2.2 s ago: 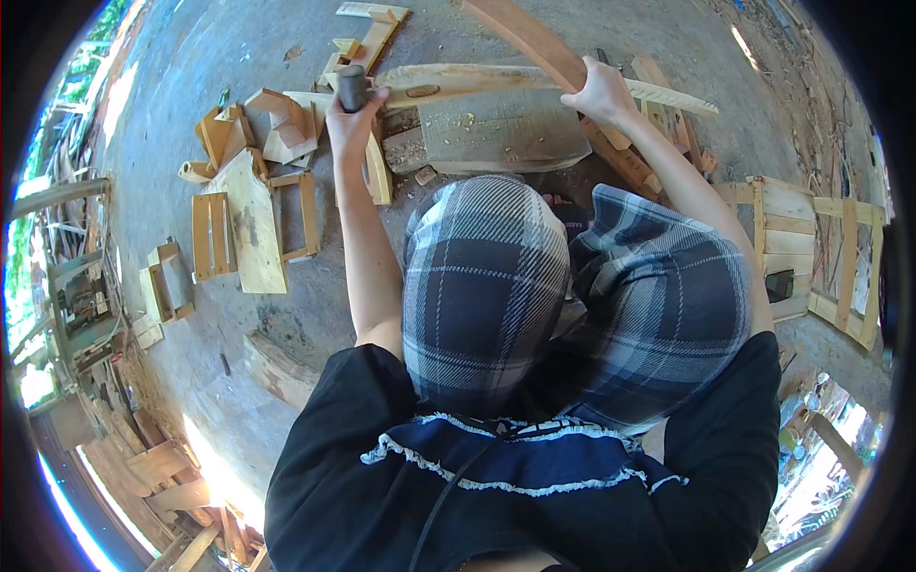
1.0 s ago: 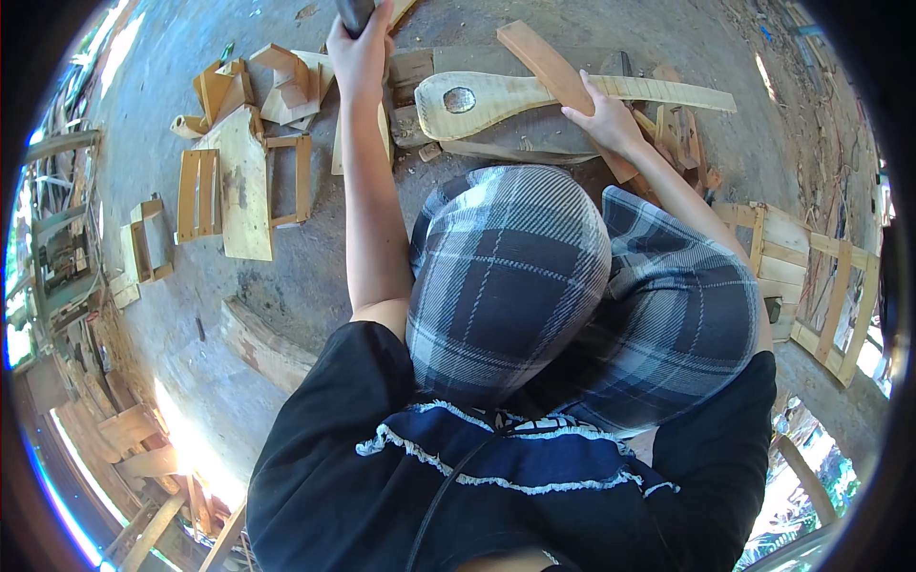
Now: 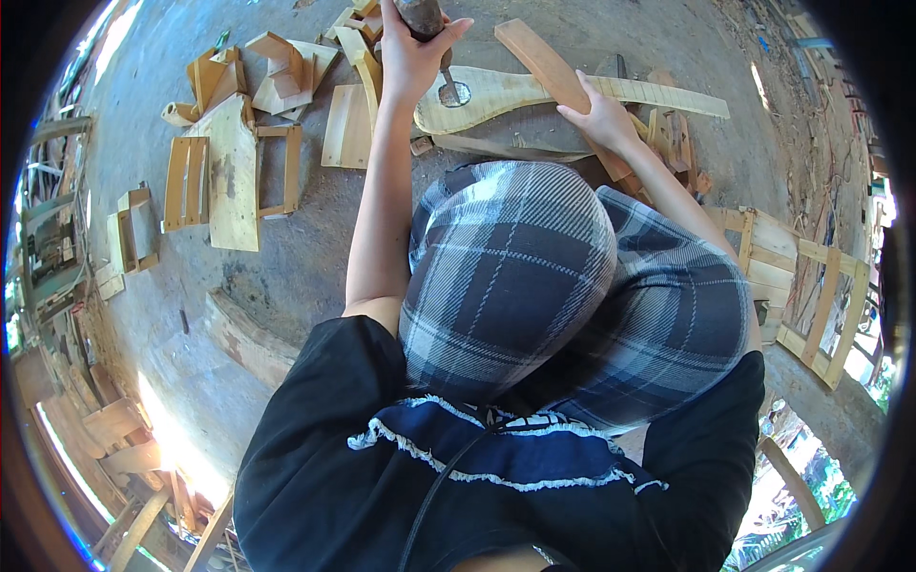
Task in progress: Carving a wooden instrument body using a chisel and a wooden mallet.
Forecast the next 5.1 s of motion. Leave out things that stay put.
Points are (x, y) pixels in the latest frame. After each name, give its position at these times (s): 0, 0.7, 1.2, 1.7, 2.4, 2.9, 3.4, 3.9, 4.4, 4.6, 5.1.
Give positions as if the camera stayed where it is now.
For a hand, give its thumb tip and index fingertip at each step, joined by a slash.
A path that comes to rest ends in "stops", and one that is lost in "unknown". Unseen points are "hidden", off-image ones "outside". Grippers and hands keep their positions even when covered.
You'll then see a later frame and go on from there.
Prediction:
chisel with dark wooden handle: (432, 34) (440, 29) (437, 36) (446, 36) (477, 72) (511, 86) (530, 115) (414, 63) (410, 65) (416, 63) (419, 63)
reddish wooden plank mallet: (571, 94) (572, 94) (582, 77) (552, 34) (571, 55) (678, 37) (687, 54) (635, 83) (630, 88) (625, 90) (624, 93)
left hand: (469, 17)/outside (456, 18)/outside (450, 23)/(418, 1) (469, 36)/(451, 8) (503, 85)/(481, 54) (529, 101)/(513, 64) (549, 134)/(551, 102) (419, 40)/(397, 31) (425, 52)/(405, 44) (434, 54)/(415, 43) (442, 55)/(418, 40)
right hand: (562, 110)/(582, 69) (563, 112)/(584, 72) (573, 96)/(593, 61) (541, 41)/outside (608, 106)/(596, 28) (656, 123)/(652, 62) (696, 114)/(709, 74) (647, 125)/(651, 80) (641, 129)/(645, 84) stops

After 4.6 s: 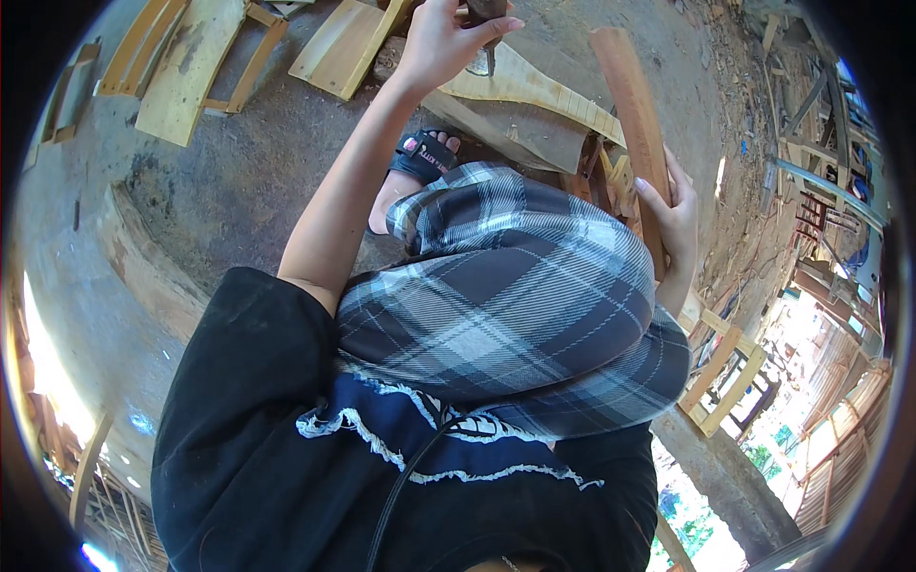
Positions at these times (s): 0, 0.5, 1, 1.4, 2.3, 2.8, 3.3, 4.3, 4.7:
chisel with dark wooden handle: (487, 17) (491, 19) (501, 17) (533, 24) (528, 35) (532, 36) (568, 66) (579, 104) (591, 92)
reddish wooden plank mallet: (644, 143) (642, 145) (642, 147) (746, 150) (681, 168) (678, 167) (646, 95) (698, 133) (643, 146)
left hand: (513, 20)/outside (521, 27)/outside (527, 28)/outside (549, 43)/(546, 9) (556, 44)/(549, 20) (556, 54)/(549, 32) (582, 86)/(564, 61) (586, 121)/(590, 101) (592, 104)/(603, 73)
right hand: (640, 182)/(658, 146) (639, 183)/(654, 147) (638, 182)/(655, 145) (698, 176)/(708, 136) (672, 156)/(689, 105) (660, 156)/(692, 111) (647, 171)/(668, 131) (656, 181)/(659, 168) (635, 177)/(639, 173)

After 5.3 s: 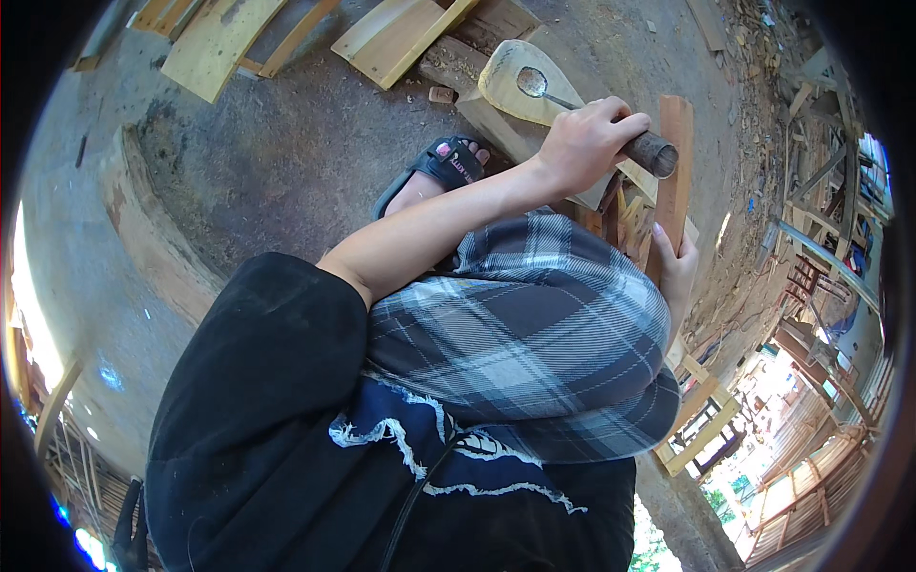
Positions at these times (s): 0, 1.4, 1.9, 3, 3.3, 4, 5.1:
chisel with dark wooden handle: (618, 133) (620, 132) (623, 127) (631, 114) (633, 112) (641, 113) (635, 78)
reddish wooden plank mallet: (673, 193) (668, 194) (693, 184) (736, 222) (753, 241) (724, 206) (742, 220)
left hand: (621, 150)/(644, 125) (623, 151)/(646, 120) (637, 146)/(644, 118) (648, 136)/(655, 109) (649, 129)/(655, 103) (658, 125)/(661, 103) (655, 84)/(655, 58)
right hand: (657, 227)/(659, 223) (656, 228)/(656, 223) (678, 252)/(682, 235) (692, 256)/(685, 234) (698, 252)/(697, 242) (698, 243)/(692, 240) (705, 250)/(700, 245)

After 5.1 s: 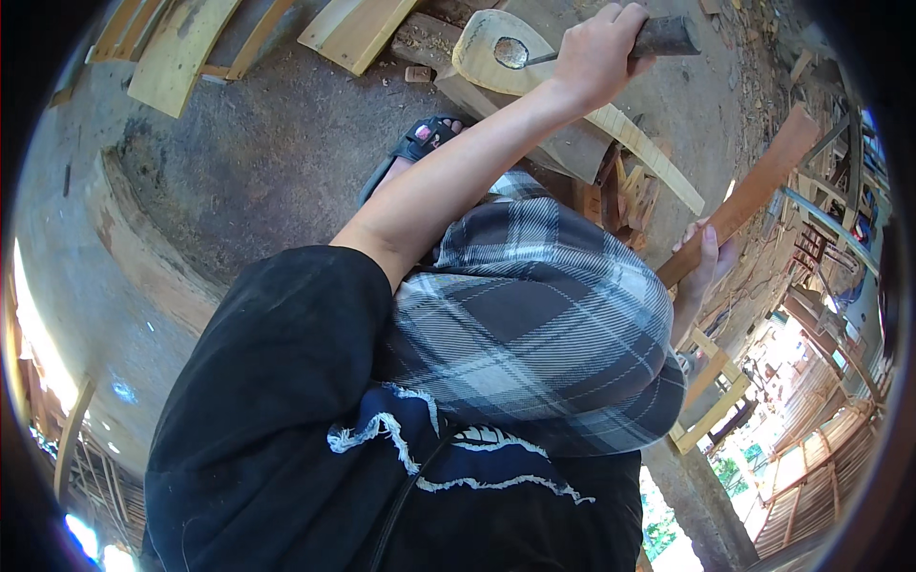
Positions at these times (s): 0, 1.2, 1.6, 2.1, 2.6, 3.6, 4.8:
chisel with dark wooden handle: (624, 41) (631, 77) (635, 87) (635, 96) (628, 85) (604, 89) (610, 119)
reddish wooden plank mallet: (750, 194) (743, 195) (722, 187) (717, 188) (739, 200) (737, 196) (758, 226)
left hand: (647, 48)/(646, 19) (655, 92)/(653, 69) (652, 102)/(651, 83) (648, 116)/(661, 92) (647, 106)/(656, 76) (610, 98)/(635, 86) (614, 133)/(643, 115)
right hand: (711, 227)/(705, 220) (698, 224)/(694, 217) (685, 221)/(679, 218) (691, 225)/(687, 219) (706, 231)/(699, 224) (703, 233)/(697, 228) (712, 260)/(707, 235)

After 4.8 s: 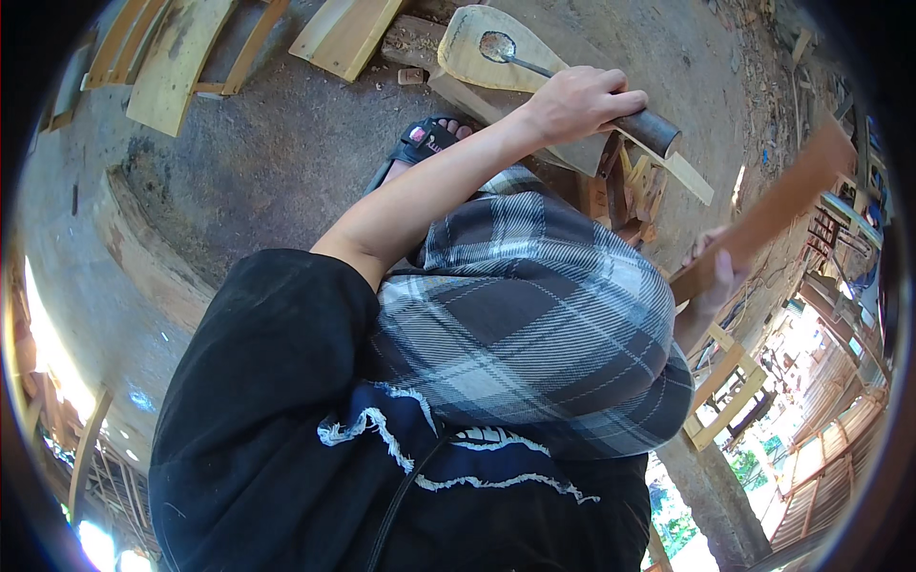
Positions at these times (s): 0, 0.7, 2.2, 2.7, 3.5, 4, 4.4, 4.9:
chisel with dark wooden handle: (607, 109) (617, 119) (612, 67) (621, 50) (626, 53) (624, 77) (623, 89) (613, 57)
reddish wooden plank mallet: (767, 214) (715, 175) (721, 168) (714, 148) (741, 158) (727, 147) (731, 158) (722, 150)
left hand: (613, 123)/(641, 103) (612, 131)/(647, 121) (626, 82)/(637, 49) (642, 65)/(635, 31) (648, 66)/(637, 36) (638, 89)/(646, 68) (633, 101)/(657, 79) (631, 72)/(641, 38)
right hand: (720, 252)/(715, 226) (680, 220)/(682, 206) (688, 219)/(688, 205) (692, 207)/(701, 191) (681, 185)/(685, 181) (686, 186)/(688, 183) (701, 196)/(694, 196) (694, 193)/(689, 191)

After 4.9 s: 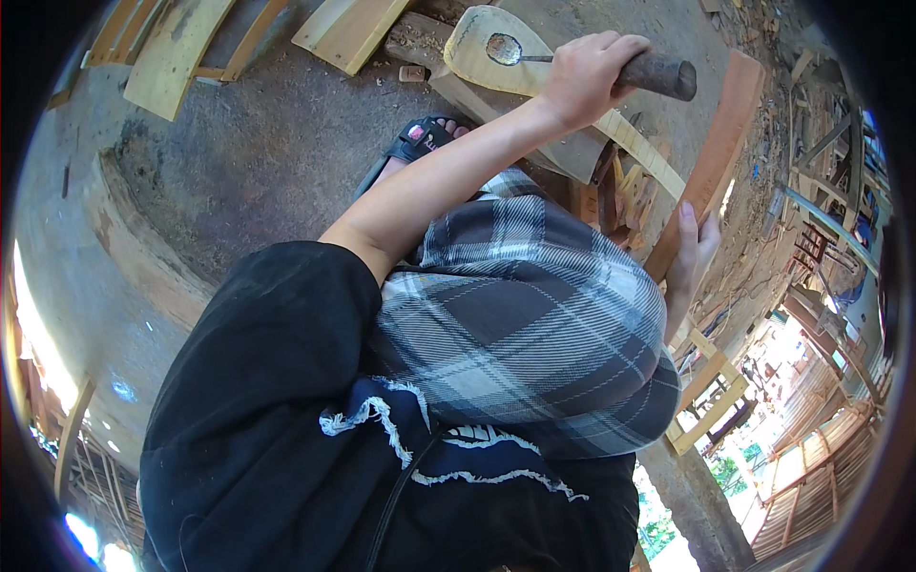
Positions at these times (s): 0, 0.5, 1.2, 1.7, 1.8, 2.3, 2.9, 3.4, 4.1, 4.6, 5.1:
reddish wooden plank mallet: (716, 163) (710, 163) (707, 162) (707, 163) (707, 162) (766, 225) (758, 201) (762, 214) (736, 177) stops
right hand: (687, 203)/(681, 200) (683, 204)/(678, 199) (680, 204)/(676, 201) (680, 205)/(675, 200) (680, 205)/(675, 200) (709, 241)/(699, 222) (706, 240)/(697, 223) (703, 245)/(696, 222) (688, 226)/(685, 213) stops

